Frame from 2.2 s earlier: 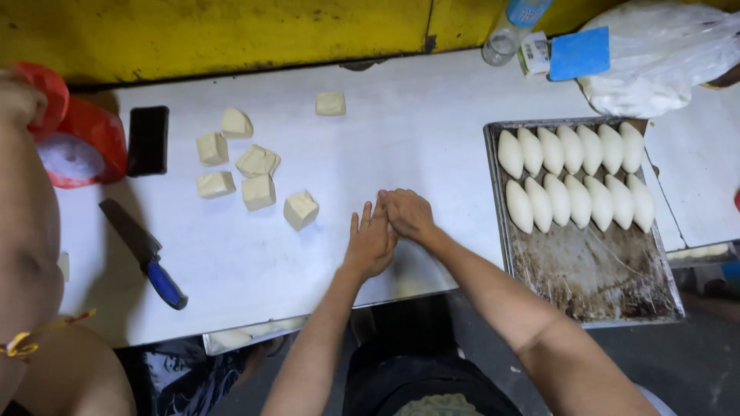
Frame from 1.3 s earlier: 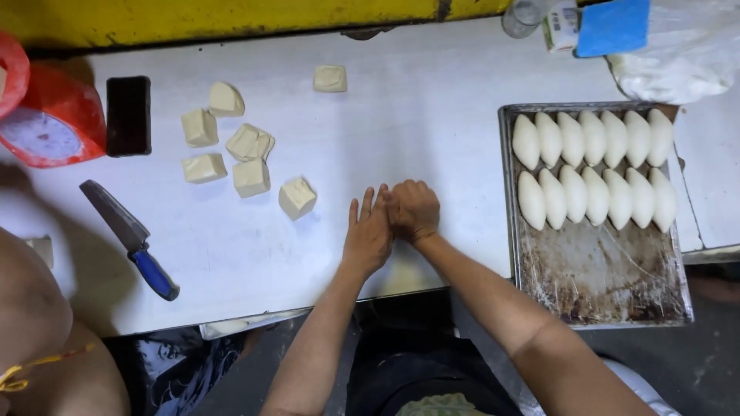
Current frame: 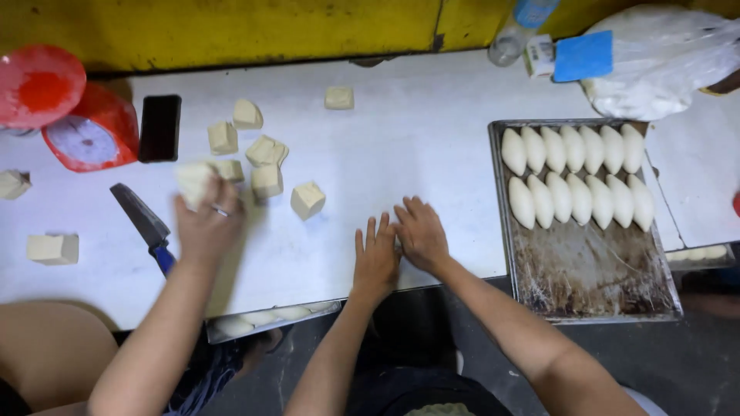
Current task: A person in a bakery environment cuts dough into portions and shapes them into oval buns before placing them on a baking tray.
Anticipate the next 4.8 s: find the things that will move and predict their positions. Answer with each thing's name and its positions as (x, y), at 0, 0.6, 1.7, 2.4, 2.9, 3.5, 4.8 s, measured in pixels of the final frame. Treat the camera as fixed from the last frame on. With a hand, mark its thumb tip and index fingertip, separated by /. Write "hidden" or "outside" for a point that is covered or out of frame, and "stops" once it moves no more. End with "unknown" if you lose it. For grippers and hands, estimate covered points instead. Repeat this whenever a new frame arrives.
oval dough bun: (398, 244) hidden (494, 262) (522, 243) (523, 255) stops
pale dough piece: (308, 200) (308, 200) (308, 200) (308, 200) (309, 193) (379, 244) (385, 209)
red spray bottle: (737, 203) (737, 203) (737, 203) (737, 203) (737, 203) (737, 203) outside
left hand: (399, 250)/(393, 223) (421, 205)/(416, 204) (369, 216)/(369, 210) (380, 216)/(376, 209) (323, 202)/(289, 176) (380, 247)/(377, 222) (392, 209)/(377, 198)
right hand: (393, 222)/(395, 206) (416, 206)/(407, 188) (493, 282)/(497, 253) (514, 253)/(532, 231) (432, 261)/(432, 244) (391, 225)/(389, 230) (701, 64)/(721, 67)

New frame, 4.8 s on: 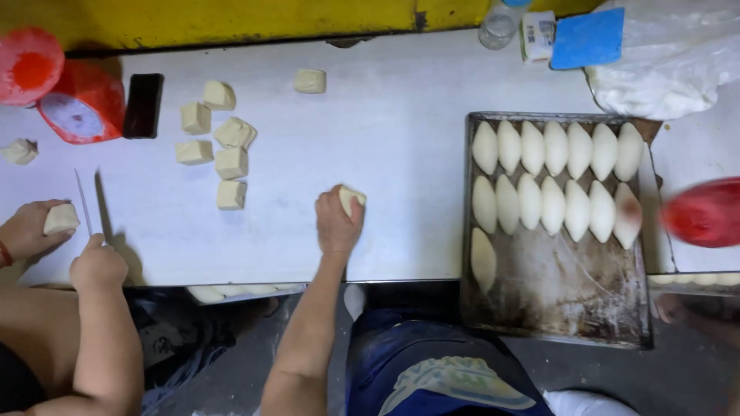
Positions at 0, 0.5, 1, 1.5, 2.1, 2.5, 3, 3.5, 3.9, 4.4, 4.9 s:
pale dough piece: (350, 200) (280, 223) (225, 242) (228, 242) (227, 245) (309, 220) (360, 230) (331, 247) (337, 229) (346, 211) (350, 207)
red spray bottle: (705, 213) (339, 240) (274, 246) (255, 195) (336, 227) (420, 175) (443, 139) stops
left hand: (355, 200)/(340, 188) (268, 228)/(255, 212) (212, 243)/(198, 233) (213, 241)/(202, 233) (214, 242)/(201, 233) (291, 221)/(281, 205) (355, 229)/(351, 215) (285, 215)/(312, 237) (302, 202)/(321, 232) (333, 227)/(326, 206) (347, 242)/(339, 209)
right hand: (642, 69)/(690, 70) (347, 228)/(373, 197) (262, 229)/(265, 212) (227, 163)/(233, 164) (320, 184)/(324, 185) (411, 154)/(430, 150) (351, 248)/(359, 209) (319, 259)/(328, 239) (342, 187)/(333, 219) (357, 239)/(351, 228) (350, 212)/(350, 211)

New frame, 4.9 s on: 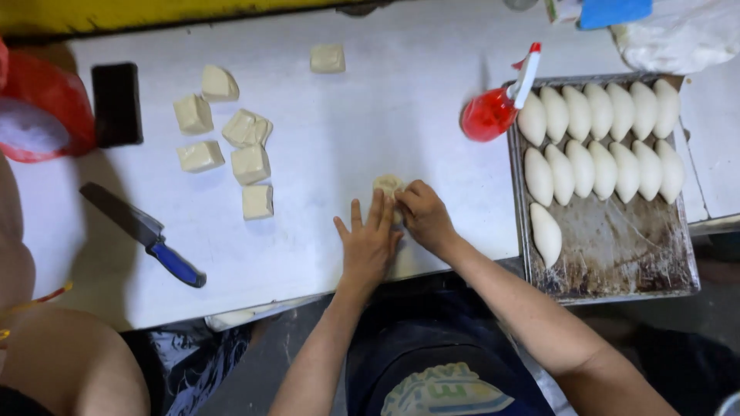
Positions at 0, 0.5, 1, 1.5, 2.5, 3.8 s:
left hand: (401, 233)/(389, 198) (374, 186)/(371, 179) (386, 190)/(388, 175) (370, 205)/(368, 173) (378, 209)/(382, 190) (385, 211)/(382, 189)
right hand: (397, 201)/(397, 200) (407, 232)/(389, 212) (390, 198)/(393, 176) (368, 165)/(379, 172) (387, 147)/(383, 184) (391, 165)/(398, 182)

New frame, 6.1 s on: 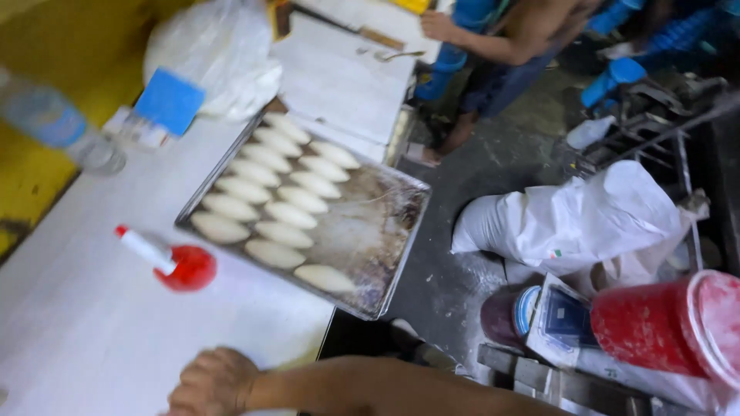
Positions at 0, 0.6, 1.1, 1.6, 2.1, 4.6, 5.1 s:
pale dough piece: hidden hidden hidden (224, 394) hidden (309, 259) (313, 259)
left hand: (212, 409)/(198, 388) (220, 411)/(184, 398) (218, 411)/(184, 399) (220, 400)/(178, 398) (206, 364)/(191, 361) outside unknown
right hand: (165, 410)/(181, 402) (168, 413)/(196, 394) (173, 411)/(187, 387) (196, 378)/(167, 363) (174, 413)/(149, 392) (310, 272)/(312, 252) (304, 271)/(308, 249)

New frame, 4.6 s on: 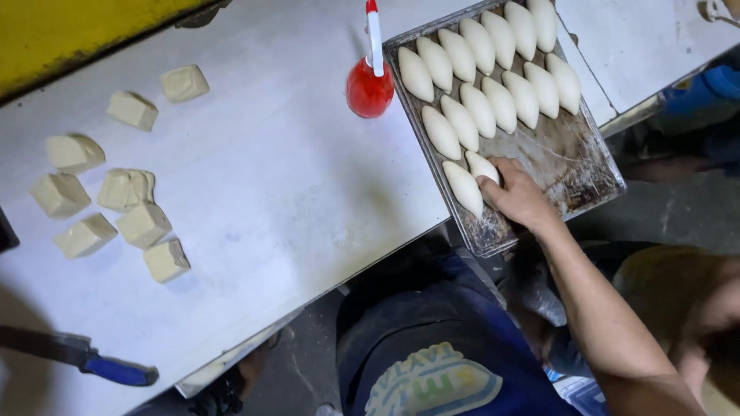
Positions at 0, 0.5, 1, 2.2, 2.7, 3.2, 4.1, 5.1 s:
pale dough piece: (482, 169) (486, 171) hidden (485, 187) stops
pale dough piece: (166, 260) (166, 260) hidden (338, 243) hidden hidden (321, 226) (317, 225)
right hand: (479, 180)/(488, 165) (477, 175)/(487, 159) (468, 196)/(461, 175) (344, 265)/(336, 213) unknown

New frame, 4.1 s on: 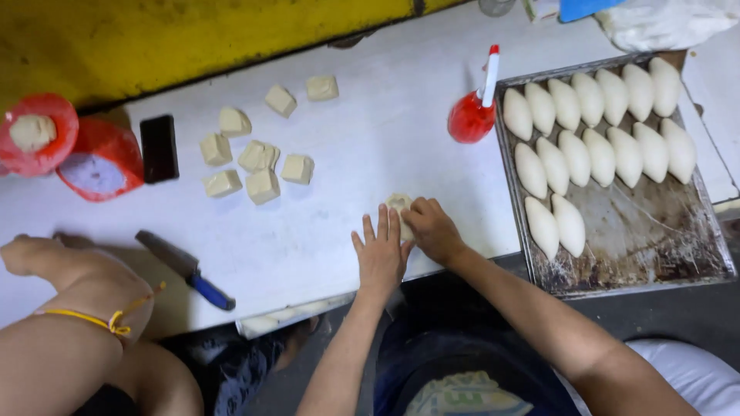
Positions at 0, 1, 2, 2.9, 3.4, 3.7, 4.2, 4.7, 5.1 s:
pale dough piece: (401, 215) (394, 212) (384, 206) (401, 215) hidden hidden hidden hidden hidden
left hand: (413, 243)/(393, 212) (390, 192)/(390, 193) (391, 219)/(385, 199) (400, 224)/(398, 209) (410, 220)/(399, 187) (407, 218)/(404, 186) (415, 217)/(410, 200) (419, 216)/(407, 190) (411, 216)/(405, 183)
right hand: (405, 220)/(408, 222) (403, 190)/(404, 195) (381, 173)/(395, 183) (401, 163)/(403, 201) (396, 175)/(408, 190) (402, 181)/(414, 195) (409, 169)/(413, 195) (402, 174)/(411, 201) (399, 184)/(416, 193)

